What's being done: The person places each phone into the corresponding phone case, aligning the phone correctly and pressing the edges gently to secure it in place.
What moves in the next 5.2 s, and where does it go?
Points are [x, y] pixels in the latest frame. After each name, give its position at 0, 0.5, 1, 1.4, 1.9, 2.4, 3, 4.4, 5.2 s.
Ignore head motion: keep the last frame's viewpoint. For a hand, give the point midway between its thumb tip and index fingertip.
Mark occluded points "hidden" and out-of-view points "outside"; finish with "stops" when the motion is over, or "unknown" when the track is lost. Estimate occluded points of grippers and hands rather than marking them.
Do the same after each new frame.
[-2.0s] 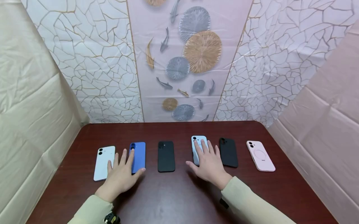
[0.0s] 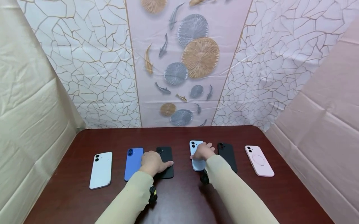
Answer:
light blue phone case with ring: [198, 156] [198, 156] [197, 155] [197, 155] [198, 156] [199, 154] [198, 154] [199, 154] [192, 152]

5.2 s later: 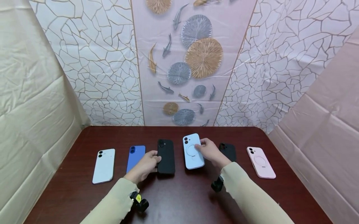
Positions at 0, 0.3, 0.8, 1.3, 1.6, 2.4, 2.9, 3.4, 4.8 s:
light blue phone case with ring: [193, 151] [188, 152] [181, 156] [179, 155] [178, 155] [176, 154] [174, 155] [175, 157] [175, 159]
left hand: [166, 154] [166, 154] [167, 156] [167, 153] [169, 154] [169, 154] [169, 153] [170, 154] [176, 157]
right hand: [200, 143] [195, 143] [187, 148] [187, 149] [185, 149] [183, 148] [181, 148] [182, 149] [184, 142]

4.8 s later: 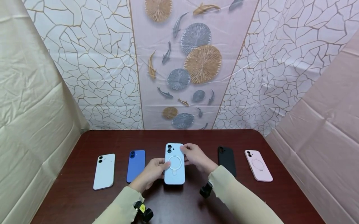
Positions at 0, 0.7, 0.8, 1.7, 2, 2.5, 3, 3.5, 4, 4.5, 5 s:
light blue phone case with ring: [174, 164] [169, 168] [169, 168] [170, 170] [170, 169] [171, 169] [169, 169] [168, 169] [168, 170] [170, 171] [173, 159]
left hand: [175, 161] [167, 150] [167, 151] [168, 152] [168, 151] [169, 150] [168, 149] [167, 149] [167, 150] [168, 151] [173, 157]
right hand: [184, 147] [177, 150] [177, 150] [179, 152] [178, 151] [178, 149] [178, 150] [177, 150] [177, 150] [177, 151] [184, 142]

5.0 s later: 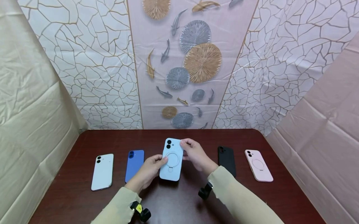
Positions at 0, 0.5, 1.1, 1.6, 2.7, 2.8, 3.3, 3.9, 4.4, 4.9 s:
light blue phone case with ring: [172, 159] [173, 162] [171, 159] [170, 160] [174, 152] [173, 152] [171, 157] [166, 153] [166, 154] [172, 162]
left hand: [173, 157] [173, 161] [171, 158] [170, 155] [173, 165] [173, 166] [170, 156] [165, 153] [167, 156] [170, 159]
right hand: [183, 142] [182, 144] [180, 153] [178, 156] [182, 149] [182, 149] [179, 152] [174, 161] [175, 159] [179, 155]

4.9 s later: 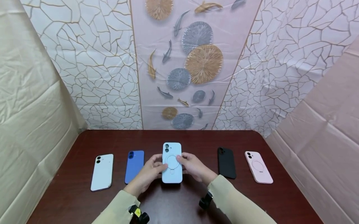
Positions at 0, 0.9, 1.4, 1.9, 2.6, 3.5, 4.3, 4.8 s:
light blue phone case with ring: [172, 162] [175, 170] stops
left hand: [171, 159] [174, 165] [173, 166] [173, 166] [173, 166] [170, 163] [139, 159] [138, 163]
right hand: [179, 156] [185, 164] [185, 164] [184, 164] [185, 164] [188, 160] [228, 153] [229, 156]

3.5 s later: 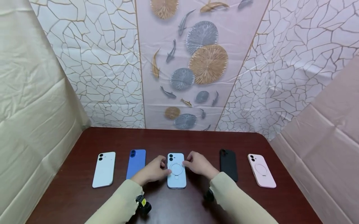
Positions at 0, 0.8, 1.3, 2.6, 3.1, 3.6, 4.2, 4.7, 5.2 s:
blue phone: [136, 166] [136, 166] [136, 165] [137, 166] [137, 166] [136, 165] [134, 165] [136, 165] [144, 161]
black phone case: [228, 166] [228, 166] [228, 164] [226, 164] [227, 164] [226, 163] [225, 164] [223, 164] [213, 163]
left hand: [171, 163] [141, 158] [140, 162] [139, 162] [138, 164] [138, 165] [135, 158] [135, 161] [144, 156]
right hand: [189, 160] [230, 155] [232, 158] [230, 159] [230, 159] [231, 157] [232, 154] [228, 151] [217, 150]

